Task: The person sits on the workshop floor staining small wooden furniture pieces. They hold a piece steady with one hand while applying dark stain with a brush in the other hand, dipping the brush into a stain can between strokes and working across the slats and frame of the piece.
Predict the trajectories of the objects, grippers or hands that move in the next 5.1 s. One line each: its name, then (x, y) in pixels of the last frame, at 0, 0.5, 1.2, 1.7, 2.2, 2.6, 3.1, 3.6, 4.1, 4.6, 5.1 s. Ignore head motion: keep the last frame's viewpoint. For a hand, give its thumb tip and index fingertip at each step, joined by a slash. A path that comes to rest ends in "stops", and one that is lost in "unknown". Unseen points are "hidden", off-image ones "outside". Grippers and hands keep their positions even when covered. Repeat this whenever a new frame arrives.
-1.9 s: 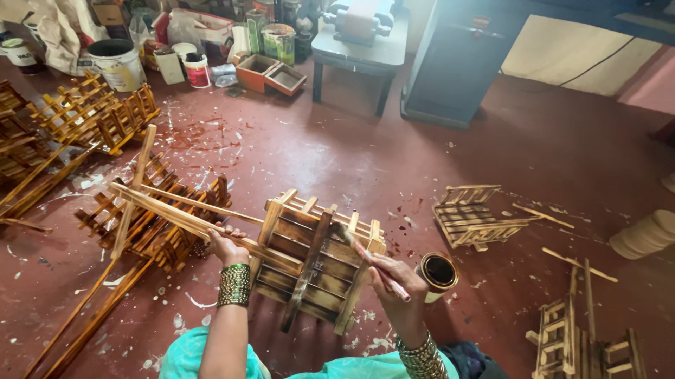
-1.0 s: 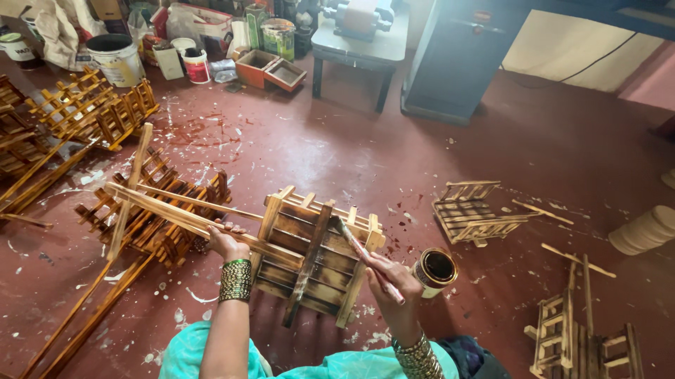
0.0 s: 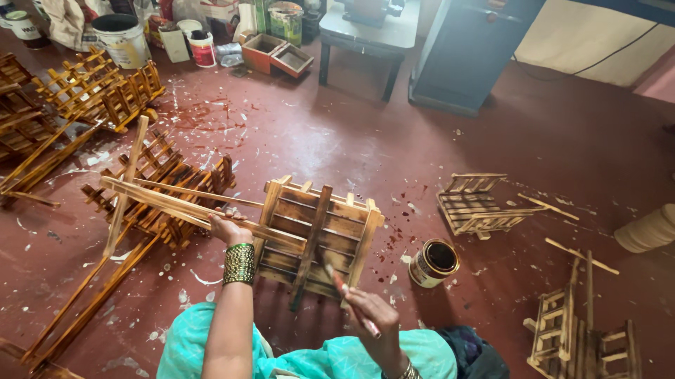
miniature wooden cart with long pole: (299, 243) (299, 241) (296, 235) (294, 233) (294, 232) (293, 230) (290, 228) (297, 225) (298, 218) stops
red-handled paintbrush: (348, 295) (356, 287) (336, 289) (347, 288) (340, 292) (350, 291) (341, 291) (345, 293) (354, 285) (355, 287) (385, 283)
left hand: (203, 210)/(216, 204) (202, 210)/(215, 205) (198, 214)/(210, 210) (198, 214)/(210, 209) (199, 213)/(210, 208) (200, 213)/(210, 208) (198, 217)/(209, 211) (203, 210)/(214, 203) (203, 200)/(194, 211) (208, 200)/(199, 208) (233, 189)/(233, 186)
right hand: (348, 306)/(349, 294) (360, 297)/(360, 283) (334, 304)/(336, 290) (346, 305)/(349, 291) (342, 306)/(345, 291) (353, 304)/(356, 289) (342, 304)/(345, 289) (349, 306)/(352, 292) (360, 296)/(363, 285) (361, 300)/(364, 289) (397, 297)/(402, 285)

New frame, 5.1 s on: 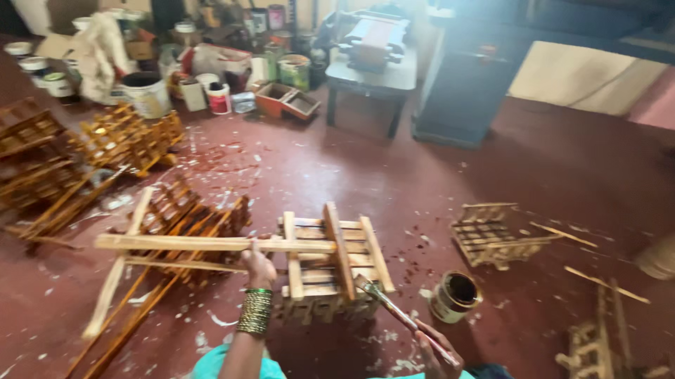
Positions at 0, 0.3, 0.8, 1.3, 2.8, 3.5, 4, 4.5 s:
red-handled paintbrush: (405, 319) (407, 318) (424, 319) (416, 310) (391, 308) (349, 257) (361, 234) (374, 250)
left hand: (250, 227)/(249, 224) (271, 237)/(263, 229) (265, 230)/(264, 232) (260, 226)/(241, 218) (246, 252)/(236, 237) stops
right hand: (419, 334)/(423, 321) (412, 323)/(410, 305) (448, 326)/(442, 317) (439, 325)/(438, 313) (404, 323)/(405, 310) (356, 272)/(348, 262) (363, 248)/(359, 239) (379, 259)/(378, 251)

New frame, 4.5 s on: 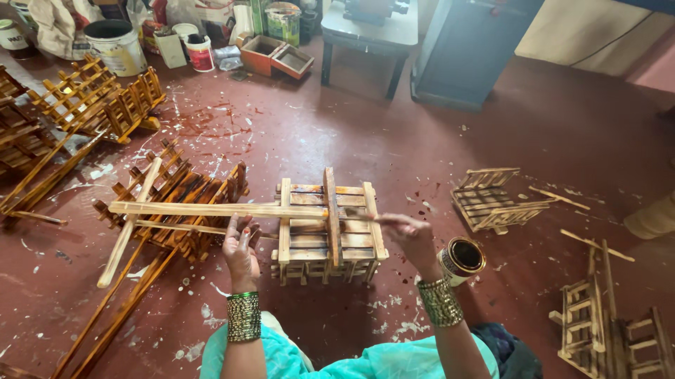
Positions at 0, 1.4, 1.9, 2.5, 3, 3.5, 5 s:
red-handled paintbrush: (380, 219) (380, 220) (378, 212) (372, 198) (390, 216) (387, 224) (467, 252)
left hand: (248, 227)/(236, 212) (294, 268)/(278, 253) (298, 265)/(282, 255) (298, 264)/(281, 257) (296, 261)/(280, 256) (292, 260)/(277, 254) (280, 263)/(263, 240)
right hand: (385, 229)/(384, 220) (384, 215)/(389, 221) (380, 211)/(384, 215) (377, 197)/(381, 199) (395, 212)/(396, 216) (393, 224)/(396, 220) (462, 249)/(466, 243)

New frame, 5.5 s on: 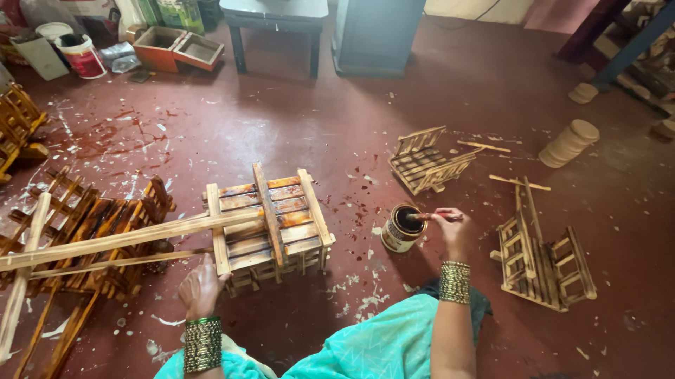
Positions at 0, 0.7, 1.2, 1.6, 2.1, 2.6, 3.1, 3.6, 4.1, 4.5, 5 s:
red-handled paintbrush: (432, 217) (449, 223) (439, 224) (453, 225) (453, 226) (455, 226) (462, 228) (455, 236) (458, 234) (408, 202) (323, 212)
left hand: (232, 274)/(207, 258) (233, 269)/(208, 252) (239, 268)/(212, 252) (243, 267)/(220, 257) (247, 266)/(228, 266) (246, 266)/(228, 266) (245, 263)/(226, 263) (242, 264)/(224, 260) stops
right hand: (429, 210)/(433, 205) (455, 223)/(459, 220) (446, 224)/(448, 221) (462, 222)/(466, 221) (466, 218)/(469, 225) (474, 219)/(476, 226) (485, 224)/(498, 234) (476, 230)/(477, 233) (483, 232)/(486, 239) (433, 212)/(430, 209) (333, 210)/(333, 206)

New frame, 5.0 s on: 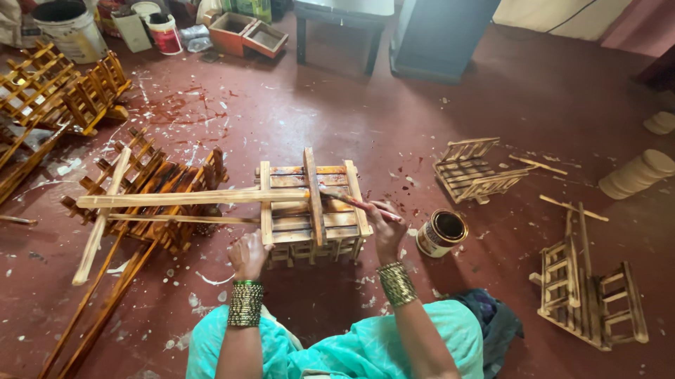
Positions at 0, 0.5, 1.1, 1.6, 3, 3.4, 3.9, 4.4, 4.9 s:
miniature wooden cart with long pole: (292, 205) (293, 205) (295, 205) (297, 204) (303, 204) stops
red-handled paintbrush: (361, 204) (356, 185) (353, 186) (360, 181) (356, 199) (355, 213) (354, 192) (358, 178) (366, 190)
left hand: (275, 243)/(259, 238) (276, 245)/(260, 240) (278, 246)/(262, 242) (279, 244)/(263, 240) (286, 242)/(272, 241) (287, 242)/(274, 241) (288, 242)/(275, 241) stops
right hand: (371, 204)/(371, 201) (364, 187)/(365, 183) (356, 183)/(357, 180) (361, 181)/(364, 178) (367, 218)/(355, 215) (361, 231)/(350, 227) (355, 207)/(349, 203) (354, 182)/(355, 175) (358, 190)/(358, 186)

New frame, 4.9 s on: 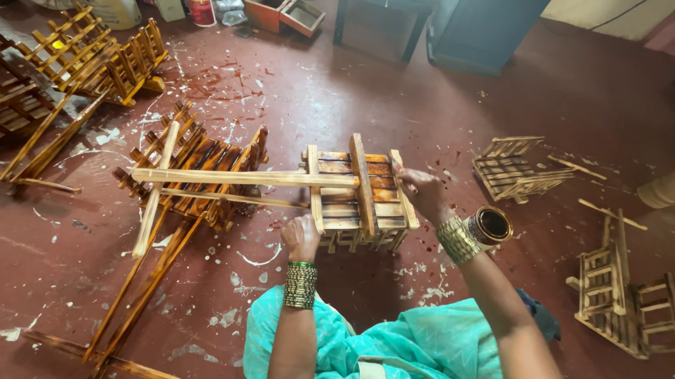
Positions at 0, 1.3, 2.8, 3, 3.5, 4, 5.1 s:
red-handled paintbrush: (406, 181) (409, 209) (400, 215) (406, 238) (399, 230) (403, 168) (414, 214)
left hand: (323, 230)/(310, 227) (324, 226)/(312, 226) (319, 226)/(304, 222) (318, 224)/(304, 221) (316, 226)/(298, 222) (312, 227)/(296, 222) (312, 225)/(293, 220)
right hand: (398, 181)/(399, 177) (429, 212)/(416, 220) (404, 232)/(397, 224) (420, 260)/(412, 252) (409, 251)/(401, 242) (409, 168)/(413, 165) (420, 217)/(420, 212)

